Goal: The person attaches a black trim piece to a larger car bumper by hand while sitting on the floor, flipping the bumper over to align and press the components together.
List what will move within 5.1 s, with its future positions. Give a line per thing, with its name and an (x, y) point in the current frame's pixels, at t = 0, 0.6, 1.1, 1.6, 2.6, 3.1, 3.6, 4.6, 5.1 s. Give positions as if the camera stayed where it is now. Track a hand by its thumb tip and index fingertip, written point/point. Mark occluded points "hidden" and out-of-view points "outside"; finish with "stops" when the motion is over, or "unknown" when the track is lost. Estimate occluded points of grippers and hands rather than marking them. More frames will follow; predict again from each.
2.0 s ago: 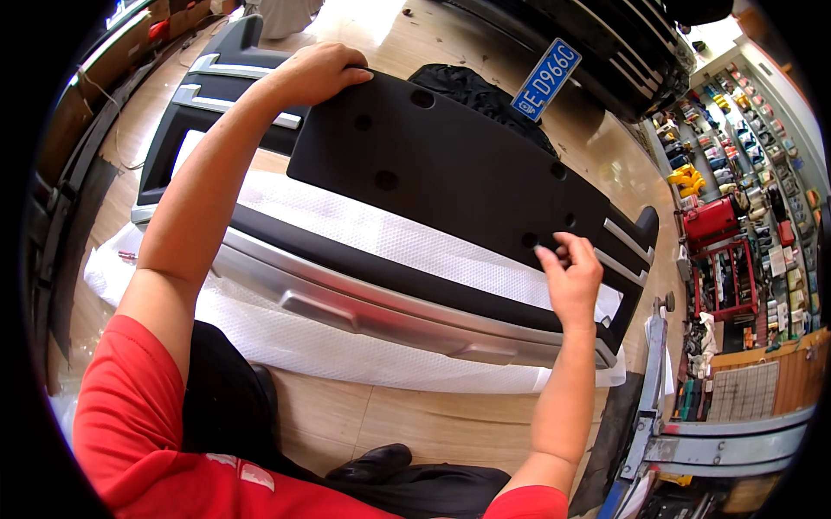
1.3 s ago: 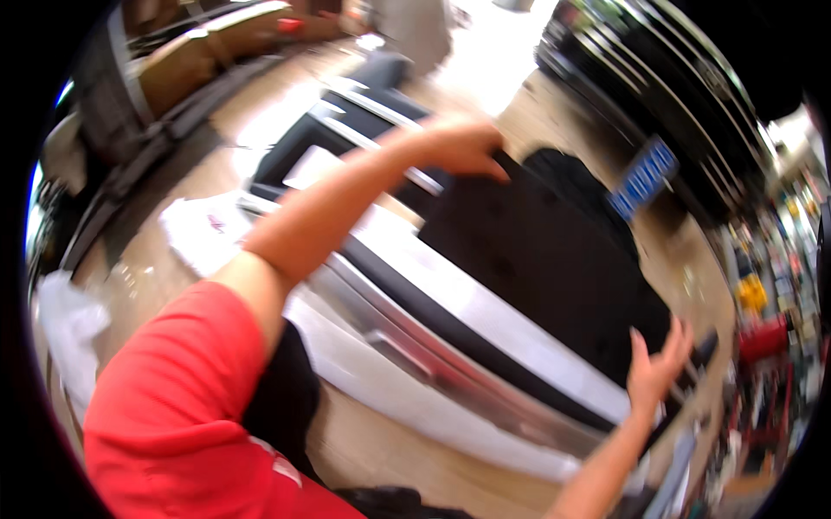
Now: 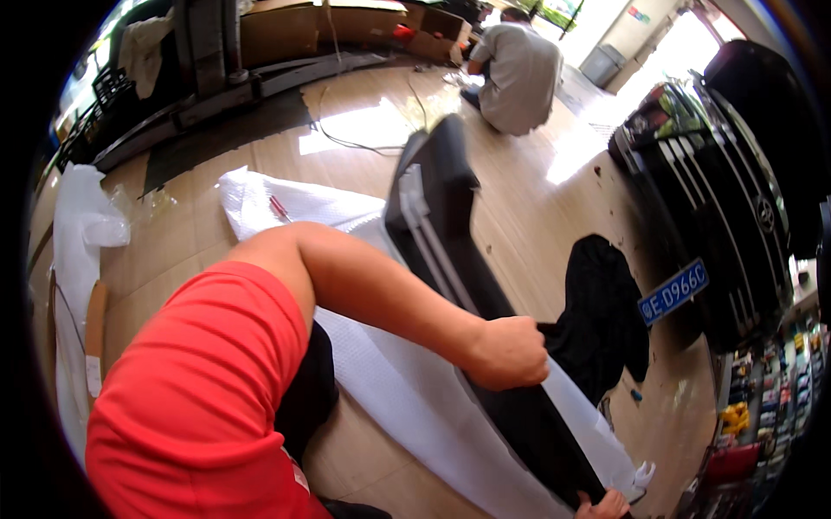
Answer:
black and silver car bumper guard: (500, 350) (479, 439) (459, 446) (466, 449) (527, 434) stops
left hand: (518, 375)/(516, 366) (402, 398)/(436, 395) (353, 395)/(394, 403) (368, 392)/(395, 397) (493, 382)/(519, 371) (499, 376)/(522, 371) (500, 392)/(521, 388) stops
right hand: (582, 487)/(605, 487) outside/(538, 505) outside/(508, 511) outside/(522, 511) (568, 481)/(576, 475) (578, 483)/(585, 470) (570, 478)/(577, 472) stops

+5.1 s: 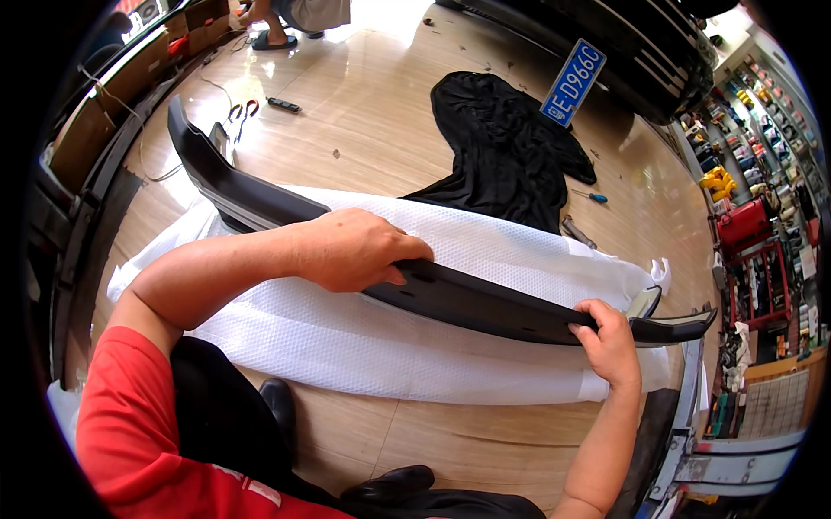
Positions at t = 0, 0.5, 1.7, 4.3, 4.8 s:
black and silver car bumper guard: (478, 305) (478, 302) (437, 303) (440, 305) (440, 298)
left hand: (397, 282)/(417, 260) (397, 277)/(417, 257) (402, 271)/(416, 255) (414, 268)/(436, 252) (369, 245)/(376, 223)

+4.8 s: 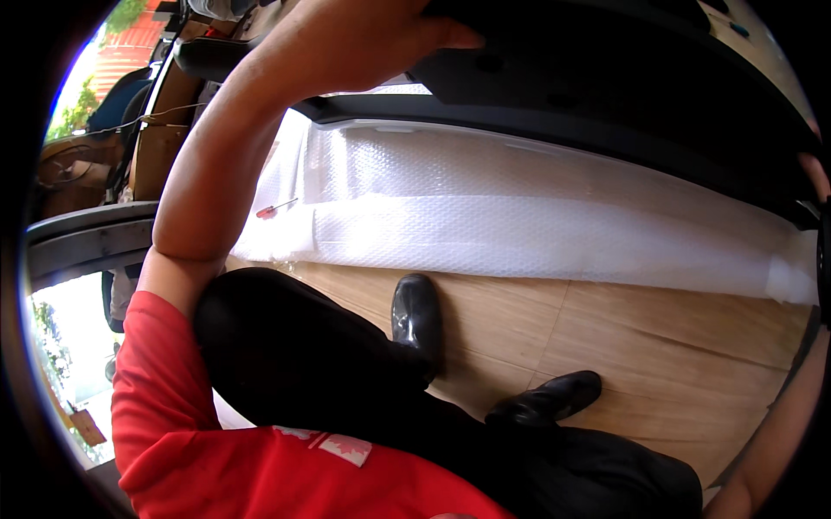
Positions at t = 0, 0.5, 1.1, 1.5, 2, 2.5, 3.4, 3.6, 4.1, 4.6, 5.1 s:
black and silver car bumper guard: (617, 97) (608, 76) (603, 45) (643, 88) (611, 147) (575, 146) (593, 102) (596, 80) (607, 91) (608, 89) (653, 102)

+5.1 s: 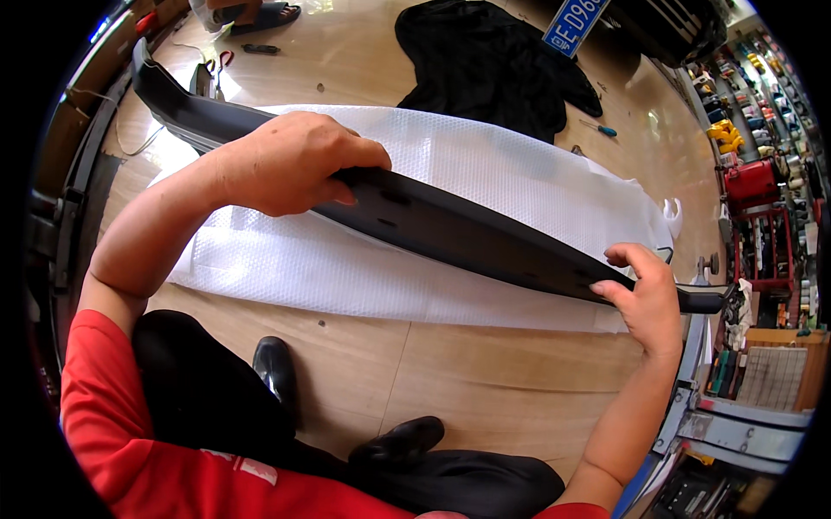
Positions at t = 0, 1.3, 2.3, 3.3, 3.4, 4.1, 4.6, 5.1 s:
black and silver car bumper guard: (467, 236) (463, 234) (442, 228) (452, 232) stops
left hand: (342, 195)/(371, 172) (334, 201)/(350, 168) (356, 206)/(359, 180) (360, 206)/(359, 179) (358, 206)/(358, 180) (354, 206)/(363, 179) stops
right hand: (598, 288)/(614, 259) (612, 290)/(618, 268) (578, 275)/(588, 259) (589, 277)/(599, 264) (587, 278)/(598, 264) (582, 277)/(593, 262) stops

